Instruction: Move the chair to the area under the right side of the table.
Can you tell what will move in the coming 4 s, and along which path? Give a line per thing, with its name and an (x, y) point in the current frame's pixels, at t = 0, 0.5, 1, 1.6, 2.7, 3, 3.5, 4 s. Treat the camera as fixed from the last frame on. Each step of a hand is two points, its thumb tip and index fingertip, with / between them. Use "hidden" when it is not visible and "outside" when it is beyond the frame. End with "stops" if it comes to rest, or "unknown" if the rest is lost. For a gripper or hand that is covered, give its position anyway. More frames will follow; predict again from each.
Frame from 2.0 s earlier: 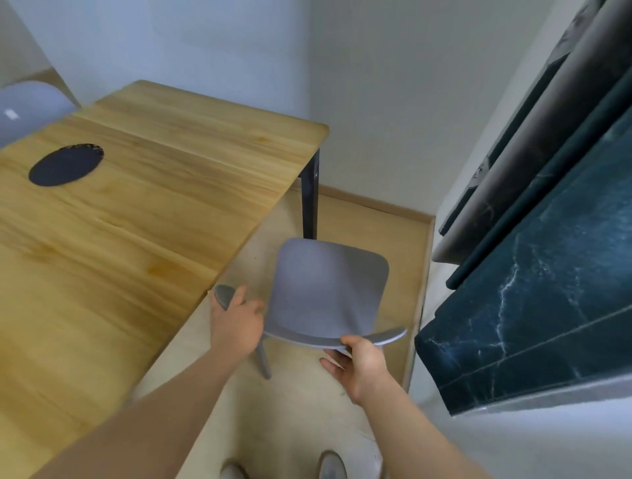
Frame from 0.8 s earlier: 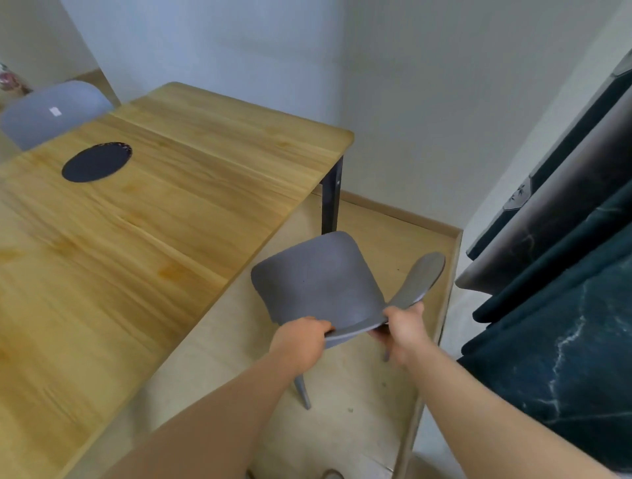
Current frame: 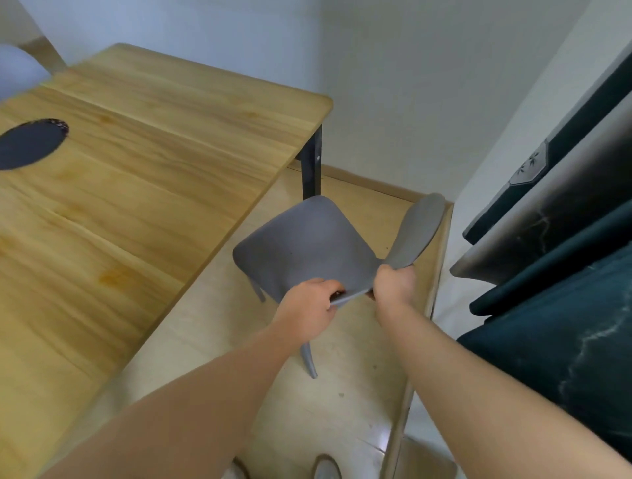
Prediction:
left hand: (332, 298)/(341, 287) (325, 299)/(337, 288) (298, 331)/(304, 314) (202, 478)/(223, 466) outside outside outside outside
right hand: (383, 270)/(389, 258) (403, 260)/(403, 251) (352, 302)/(337, 320) outside outside outside outside unknown

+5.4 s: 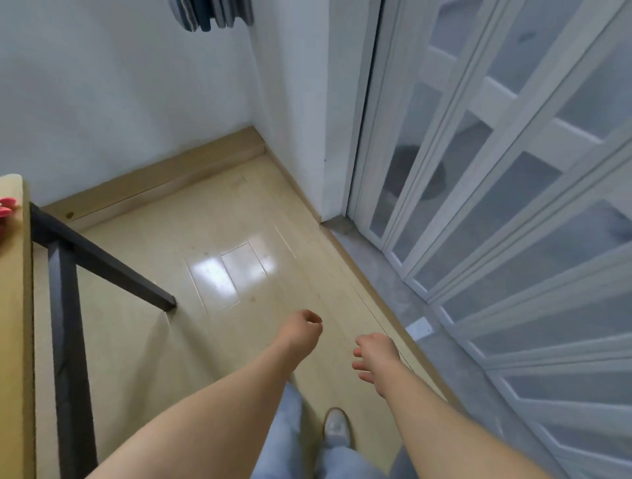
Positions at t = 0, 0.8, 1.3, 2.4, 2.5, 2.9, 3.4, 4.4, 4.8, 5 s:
gray plastic chair: hidden outside outside (483, 471) (479, 469) (441, 466) (389, 458) (351, 430) (332, 361) (321, 352)
left hand: (318, 324)/(325, 320) outside outside outside outside outside outside outside outside outside
right hand: (361, 344)/(356, 344) outside outside outside outside outside outside outside outside outside

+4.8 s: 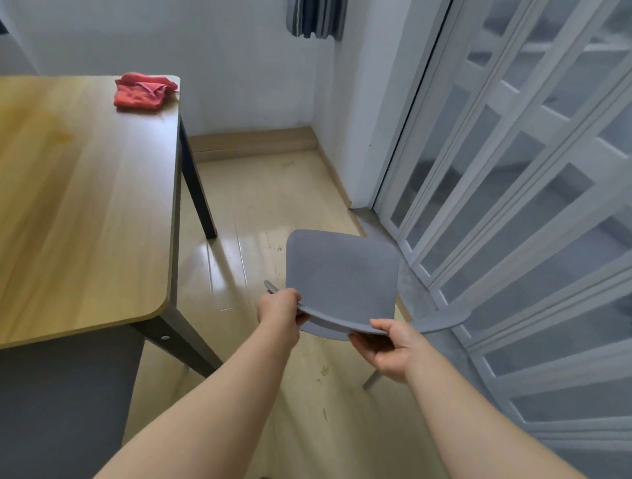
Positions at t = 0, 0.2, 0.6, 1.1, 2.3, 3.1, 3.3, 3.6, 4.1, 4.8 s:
gray plastic chair: (342, 291) (334, 284) (329, 283) (319, 284) (288, 212) (259, 167) (253, 161) (238, 152) (212, 150) (189, 143)
left hand: (297, 303)/(290, 295) (297, 290)/(294, 283) (295, 288)/(284, 282) (325, 290)/(311, 290) (277, 162)/(273, 155) (249, 104)/(242, 103) (239, 95)/(232, 96) (232, 82)/(225, 79) (220, 74)/(211, 72) (206, 63)/(198, 58)
right hand: (364, 328)/(356, 326) (367, 305)/(360, 304) (370, 300)/(366, 302) (406, 292)/(395, 288) (334, 159)/(333, 158) (293, 99)/(293, 97) (283, 92)/(281, 90) (270, 76)/(267, 80) (248, 63)/(245, 66) (226, 52)/(220, 55)

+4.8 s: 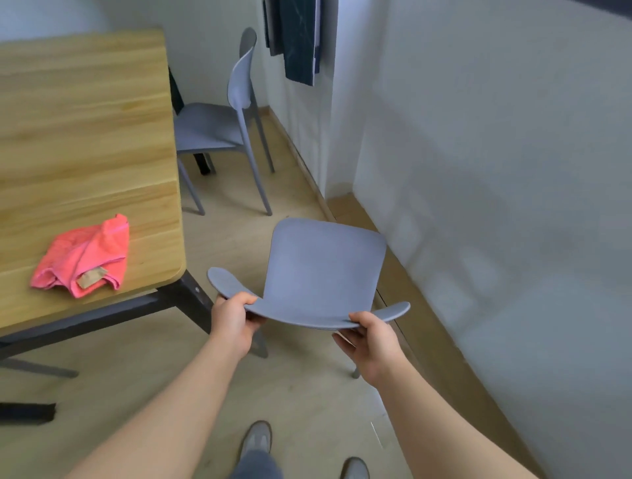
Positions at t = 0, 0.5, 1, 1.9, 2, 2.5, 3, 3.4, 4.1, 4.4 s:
gray plastic chair: (321, 283) (304, 272) (292, 240) (267, 224) (262, 226) (235, 213) (216, 204) (212, 199) (202, 222) (200, 226)
left hand: (254, 300)/(249, 284) (261, 297)/(248, 283) (271, 257)/(250, 252) (270, 224)/(255, 225) (270, 222)/(255, 226) (254, 192)/(243, 193) (222, 177)/(215, 178) (219, 167)/(215, 161) (212, 170)/(205, 186) (200, 174)/(195, 189)
right hand: (345, 317)/(345, 306) (352, 285)/(347, 280) (342, 228)/(334, 223) (322, 188)/(319, 184) (316, 184)/(312, 181) (281, 151)/(278, 150) (250, 138)/(246, 136) (240, 136)/(234, 136) (206, 138)/(201, 132) (194, 142)/(188, 139)

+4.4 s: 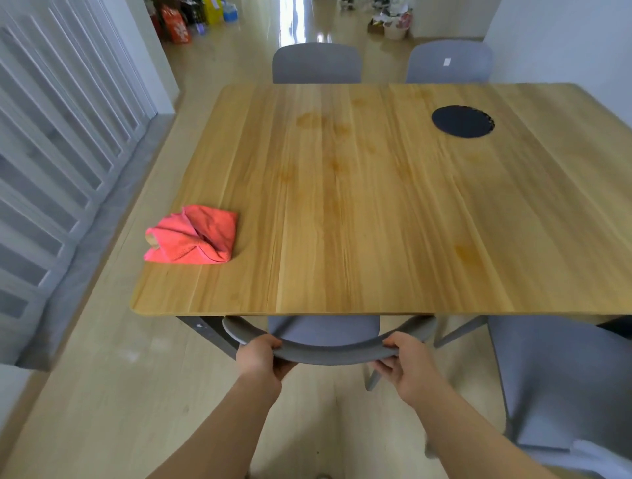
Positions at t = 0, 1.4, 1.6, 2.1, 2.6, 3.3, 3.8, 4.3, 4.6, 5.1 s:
gray plastic chair: (571, 395) (571, 395) (571, 395) (571, 395) (586, 411) (538, 370) (532, 361) (513, 352) (516, 350) (521, 343)
gray plastic chair: (324, 338) (323, 332) (342, 332) stops
left hand: (282, 347)/(277, 337) (301, 348)/(299, 344) (383, 359)/(384, 363) (621, 471)/outside outside (558, 357)/(554, 358) (547, 339)/(554, 340) (557, 342)/(568, 344) (582, 356)/(584, 354) (615, 353)/(618, 350)
right hand: (381, 345)/(384, 338) (389, 336)/(391, 338) (432, 341)/(430, 346) outside outside outside outside outside outside outside

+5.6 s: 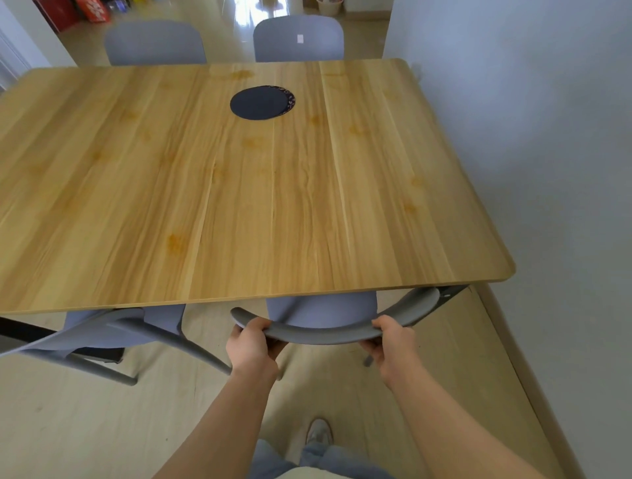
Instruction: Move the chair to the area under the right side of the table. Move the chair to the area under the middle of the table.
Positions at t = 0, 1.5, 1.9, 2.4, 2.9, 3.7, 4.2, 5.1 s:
gray plastic chair: (324, 318) (326, 310) (330, 302) (330, 302) (330, 302) hidden hidden hidden
left hand: (270, 325)/(268, 324) (265, 316)/(263, 312) (256, 309)/(263, 318) (107, 360)/(115, 354) outside outside outside outside
right hand: (369, 321)/(374, 316) (367, 323)/(373, 312) (332, 323)/(331, 331) (161, 362)/(153, 363) outside outside outside outside

